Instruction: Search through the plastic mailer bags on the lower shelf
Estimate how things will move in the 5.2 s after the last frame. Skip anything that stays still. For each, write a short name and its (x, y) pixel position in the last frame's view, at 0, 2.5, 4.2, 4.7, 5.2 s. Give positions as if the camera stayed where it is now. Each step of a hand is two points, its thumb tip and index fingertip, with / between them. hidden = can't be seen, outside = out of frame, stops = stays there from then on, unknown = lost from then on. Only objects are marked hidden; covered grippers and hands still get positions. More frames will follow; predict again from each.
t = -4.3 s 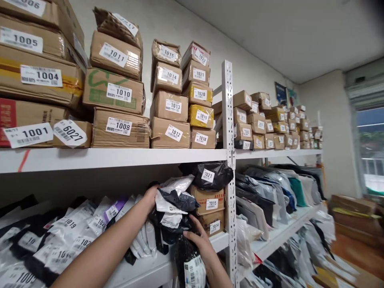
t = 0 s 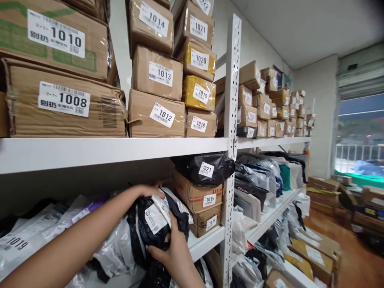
glossy black mailer bag: (157, 276) (173, 281) hidden (193, 211) (174, 197)
dark mailer bag with white label: (152, 226) (158, 225) (154, 213) (150, 214) (147, 215)
blue-grey and white mailer bag: (178, 213) (180, 220) (177, 232) (176, 235) (174, 238)
left hand: (161, 197)/(162, 189) (174, 214)/(173, 205) (189, 226)/(184, 213) unknown
right hand: (154, 248)/(170, 212) (178, 241)/(187, 226) unknown

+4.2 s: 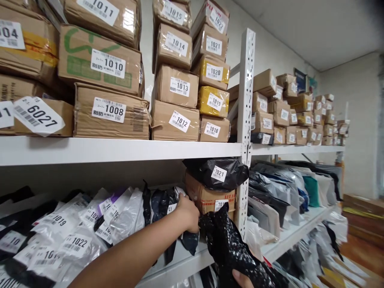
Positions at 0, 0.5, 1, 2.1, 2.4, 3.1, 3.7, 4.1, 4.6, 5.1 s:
glossy black mailer bag: hidden (205, 213) (186, 199) (192, 208) (188, 205) stops
dark mailer bag with white label: (167, 212) (163, 212) (160, 212) hidden hidden (159, 218) (163, 228) (162, 234) (163, 232) (161, 235)
blue-grey and white mailer bag: (188, 234) (187, 236) (185, 239) (183, 227) (179, 222) (178, 225) (183, 224) (183, 224) (185, 225) (187, 226)

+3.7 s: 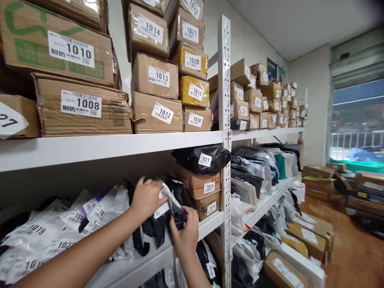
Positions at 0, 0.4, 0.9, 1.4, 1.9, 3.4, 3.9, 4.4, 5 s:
left hand: (168, 197)/(159, 191) (164, 200)/(161, 182) (162, 208)/(165, 206) (167, 210)/(165, 214) (162, 205)/(164, 201) (174, 202)/(170, 185) (177, 203)/(178, 182) (182, 202)/(182, 190) (188, 204)/(176, 183)
right hand: (175, 217)/(182, 208) (177, 221)/(182, 206) (179, 222)/(182, 205) (180, 219)/(184, 204) (175, 219)/(182, 211) (166, 223)/(180, 206) (169, 222)/(188, 201) (168, 224)/(183, 206) (185, 216)/(190, 205)

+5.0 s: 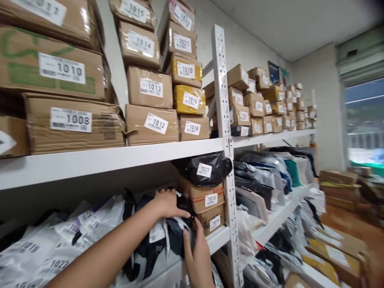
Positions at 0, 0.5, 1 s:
blue-grey and white mailer bag: (176, 234) (175, 224) (174, 228)
right hand: (185, 232)/(192, 218) (171, 229)/(194, 213) (184, 227)/(196, 211)

